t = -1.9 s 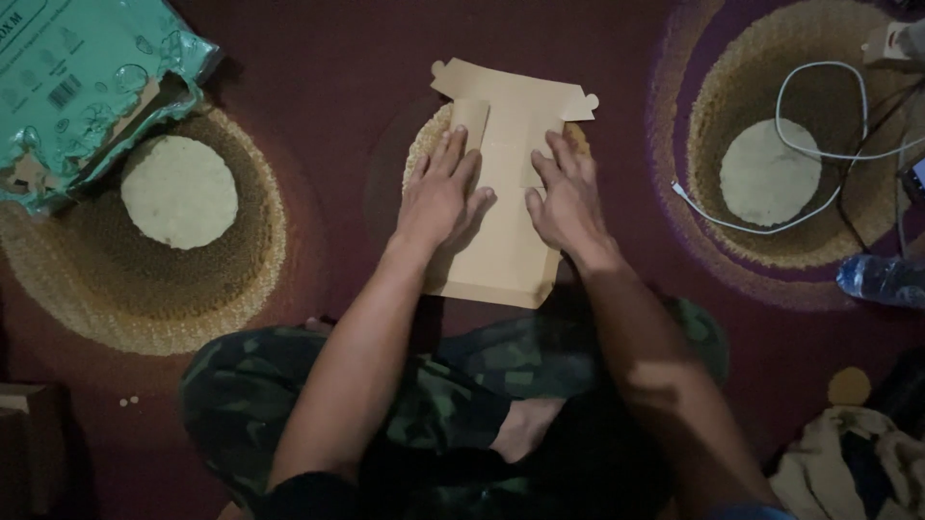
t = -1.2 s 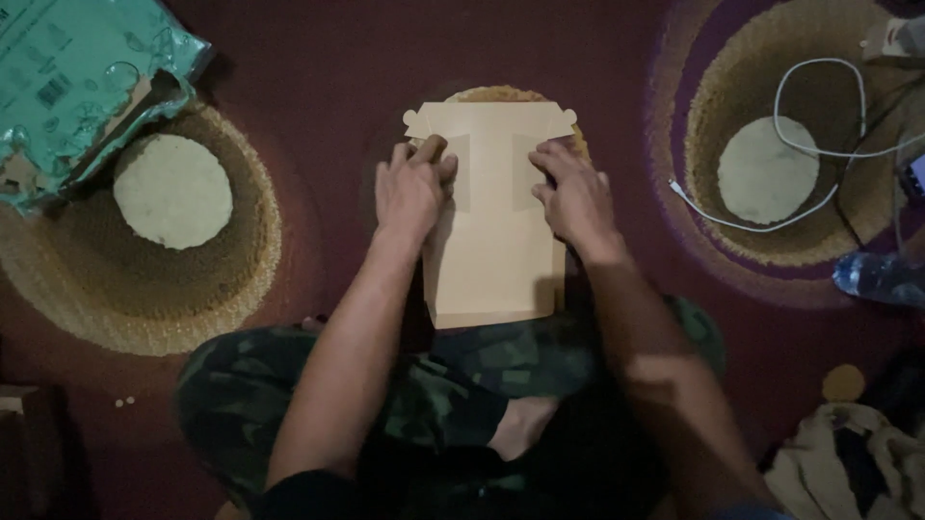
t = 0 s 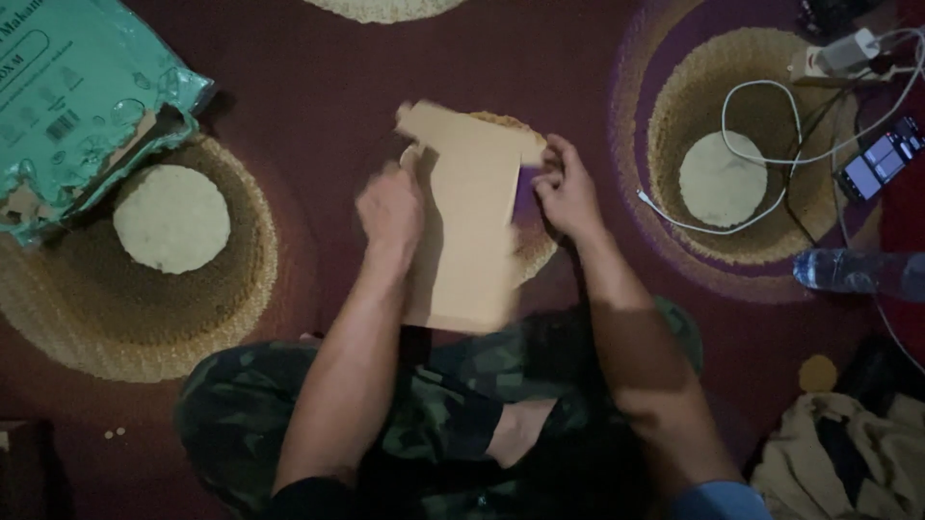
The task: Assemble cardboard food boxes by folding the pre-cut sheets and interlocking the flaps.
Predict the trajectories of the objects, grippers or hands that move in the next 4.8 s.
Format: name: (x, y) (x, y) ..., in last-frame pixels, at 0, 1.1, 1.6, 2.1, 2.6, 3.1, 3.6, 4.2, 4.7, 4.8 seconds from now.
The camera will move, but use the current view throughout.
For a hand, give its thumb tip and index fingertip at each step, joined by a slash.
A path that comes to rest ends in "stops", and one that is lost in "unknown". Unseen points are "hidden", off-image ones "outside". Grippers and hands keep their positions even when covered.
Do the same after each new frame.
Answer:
brown pre-cut cardboard food box: (468, 217) (436, 120) (434, 122) (434, 124) (441, 113) (442, 110) (452, 105) stops
left hand: (406, 181)/(408, 168) (468, 224)/(465, 178) (472, 217)/(464, 174) (471, 220)/(463, 175) (396, 175)/(373, 159) (413, 217)/(406, 216) (442, 231)/(441, 231) (452, 208)/(454, 205) (445, 220)/(438, 215) (443, 215)/(436, 211)
right hand: (543, 181)/(553, 139) (532, 193)/(525, 176) (514, 206)/(510, 184) (498, 236)/(501, 212) (502, 249)/(522, 185) (493, 246)/(500, 195) (493, 257)/(497, 199) (508, 216)/(508, 158) (514, 214)/(518, 175) (517, 213)/(522, 172)

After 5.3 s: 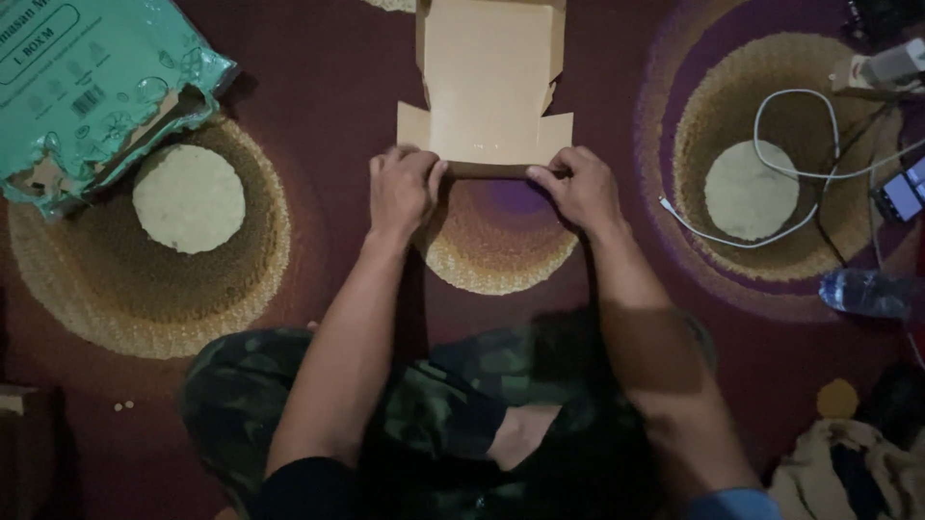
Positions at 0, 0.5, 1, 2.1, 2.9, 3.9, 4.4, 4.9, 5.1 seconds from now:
brown pre-cut cardboard food box: (487, 87) (482, 93) (483, 88) (483, 180) (484, 140) (483, 180) (482, 188) (478, 159) (484, 159)
left hand: (444, 165)/(436, 168) (451, 152)/(437, 153) (446, 168)/(424, 158) (415, 280)/(432, 227) (425, 180)/(408, 166) (401, 225)/(419, 217) (411, 214)/(431, 198) (423, 212)/(428, 180) (427, 195)/(440, 191)
right hand: (530, 176)/(553, 175) (523, 164)/(558, 134) (516, 187)/(543, 127) (550, 263)/(531, 216) (545, 184)/(562, 188) (558, 226)/(550, 214) (554, 204)/(535, 185) (552, 185)/(544, 177) (552, 189)/(528, 180)

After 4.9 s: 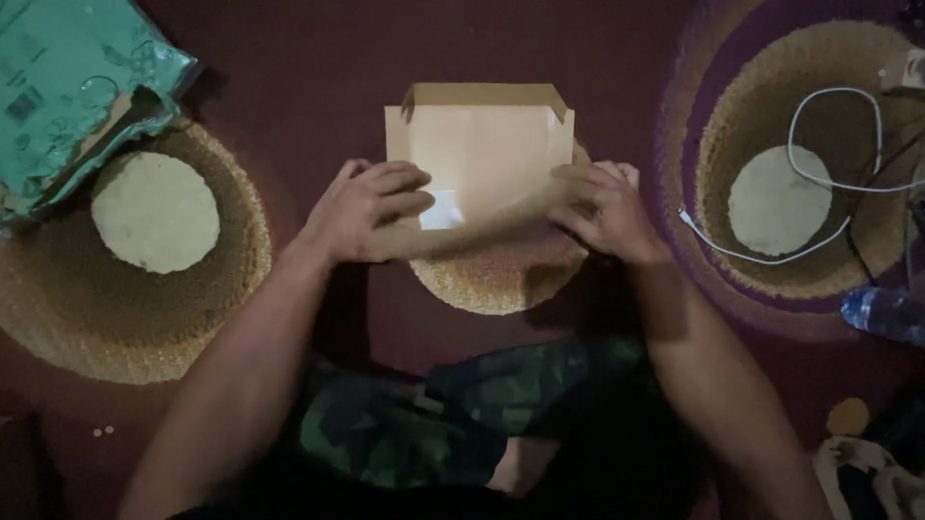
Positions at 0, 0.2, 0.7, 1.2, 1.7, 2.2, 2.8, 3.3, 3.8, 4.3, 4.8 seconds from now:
brown pre-cut cardboard food box: (481, 173) (488, 175) (484, 152) (494, 196) (496, 195) (489, 136) (491, 139) (491, 153) (474, 150) (476, 216) (466, 346)
left hand: (419, 238)/(425, 200) (423, 219)/(437, 212) (409, 228)/(421, 219) (412, 224)/(450, 205) (418, 221)/(447, 217) (434, 196)/(418, 184) (445, 206)/(416, 180) (400, 155)/(419, 154) (394, 143)/(366, 102) (420, 201)/(420, 180) (489, 350)/(486, 330)
right hand: (564, 201)/(555, 191) (564, 208)/(537, 197) (545, 231)/(557, 190) (566, 224)/(556, 199) (559, 225)/(547, 207) (537, 192)/(567, 179) (527, 205)/(567, 181) (624, 169)/(596, 181) (570, 175)/(584, 140) (566, 186)/(579, 182) (556, 320)/(561, 304)

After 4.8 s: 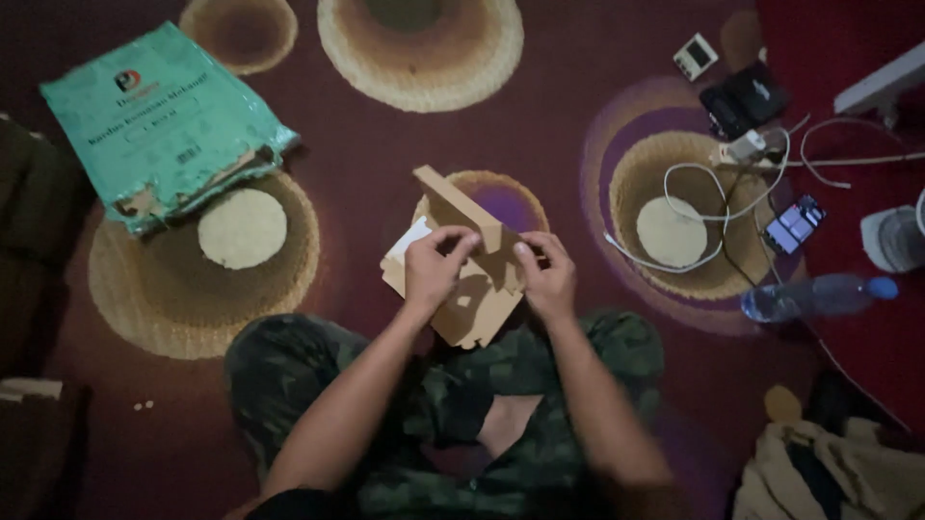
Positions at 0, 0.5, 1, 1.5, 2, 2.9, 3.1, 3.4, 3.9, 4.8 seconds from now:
brown pre-cut cardboard food box: (462, 257) (446, 244) (437, 251) (439, 245) (454, 238) (460, 238) (458, 237) (452, 227) (472, 232) (462, 231)
left hand: (476, 238)/(474, 231) (491, 239)/(489, 237) (503, 248)/(500, 248) (496, 244)/(492, 249) (505, 244)/(501, 248) (499, 258)/(495, 255) (503, 259)/(496, 258) (502, 257)/(496, 255) (497, 267)/(500, 258) (492, 253)/(486, 248)
right hand: (518, 247)/(520, 237) (515, 252)/(518, 243) (519, 250)/(518, 248) (516, 250)/(514, 245) (510, 250)/(512, 248) (508, 251)/(511, 250) (509, 252)/(511, 251) (513, 252)/(510, 247) (511, 252)/(516, 252) (487, 259)/(496, 257)

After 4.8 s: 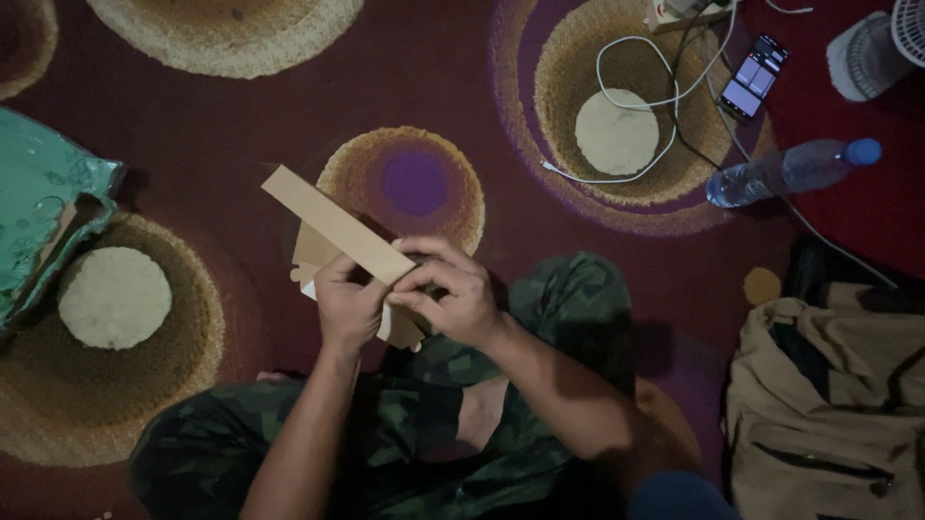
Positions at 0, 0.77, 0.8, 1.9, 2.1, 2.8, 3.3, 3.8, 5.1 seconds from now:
brown pre-cut cardboard food box: (347, 253) (380, 261) (383, 257) (461, 230) (456, 222) (453, 213) (452, 211) (413, 223) (417, 230)
left hand: (399, 258)/(391, 253) (277, 244)/(272, 217) (276, 241)/(273, 217) (399, 258)/(397, 253) (402, 261)/(399, 256) (398, 259)/(397, 253) (400, 260)/(398, 255) (393, 262)/(393, 258) (444, 280)/(421, 237)
right hand: (385, 288)/(394, 283) (466, 217)/(476, 200) (471, 209)/(489, 186) (424, 255)/(438, 261) (424, 251)/(438, 257) (439, 247)/(447, 240) (438, 247)/(449, 236) (423, 259)/(425, 229) (414, 265)/(421, 240)

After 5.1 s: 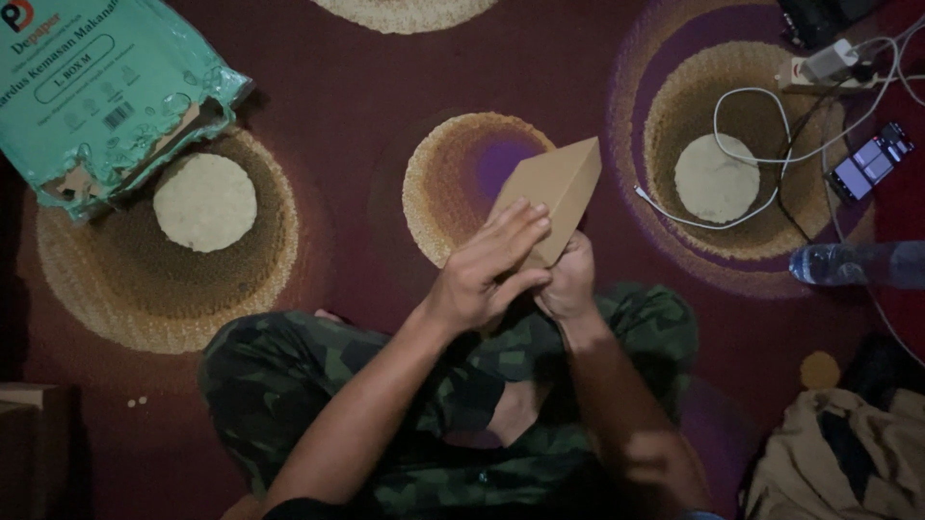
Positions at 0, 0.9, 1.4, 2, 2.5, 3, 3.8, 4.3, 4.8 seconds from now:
brown pre-cut cardboard food box: (538, 217) (480, 226) (467, 175) (506, 198) (497, 207) (482, 223) stops
left hand: (555, 272)/(552, 224) (368, 159)/(347, 123) (529, 240)/(507, 199) (523, 246)/(530, 235) (501, 228)/(502, 214) (495, 223)/(492, 218) (484, 226)/(463, 211) (487, 229)/(469, 213) (488, 232)/(478, 228)
right hand: (518, 250)/(529, 228) (575, 249)/(567, 202) (529, 239)/(509, 202) (534, 230)/(561, 203) (515, 232)/(538, 193) (523, 232)/(510, 221) (521, 239)/(505, 233) (525, 239)/(505, 238) (518, 246)/(515, 236)

